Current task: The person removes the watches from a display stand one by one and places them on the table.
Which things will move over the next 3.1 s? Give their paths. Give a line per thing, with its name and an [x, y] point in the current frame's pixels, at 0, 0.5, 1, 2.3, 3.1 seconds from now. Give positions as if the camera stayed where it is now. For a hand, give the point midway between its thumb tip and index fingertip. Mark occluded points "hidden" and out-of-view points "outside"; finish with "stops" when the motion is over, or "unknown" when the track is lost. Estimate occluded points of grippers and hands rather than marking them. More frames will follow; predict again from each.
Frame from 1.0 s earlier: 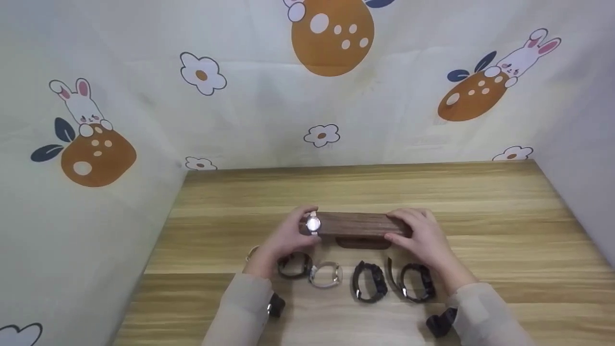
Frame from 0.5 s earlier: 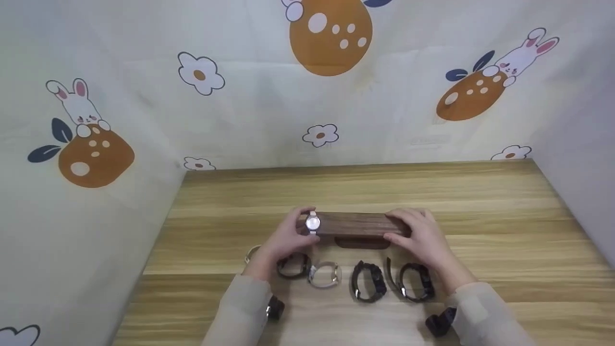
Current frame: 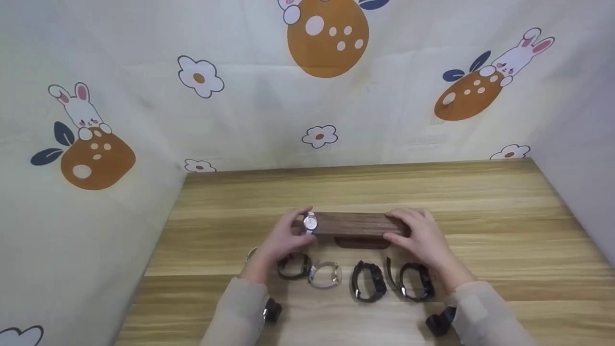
small white-faced watch with pale strap: [310, 223] [303, 225] [287, 226] [248, 239] [242, 254]
left hand: [310, 226] [303, 228] [287, 229] [246, 243] [242, 255]

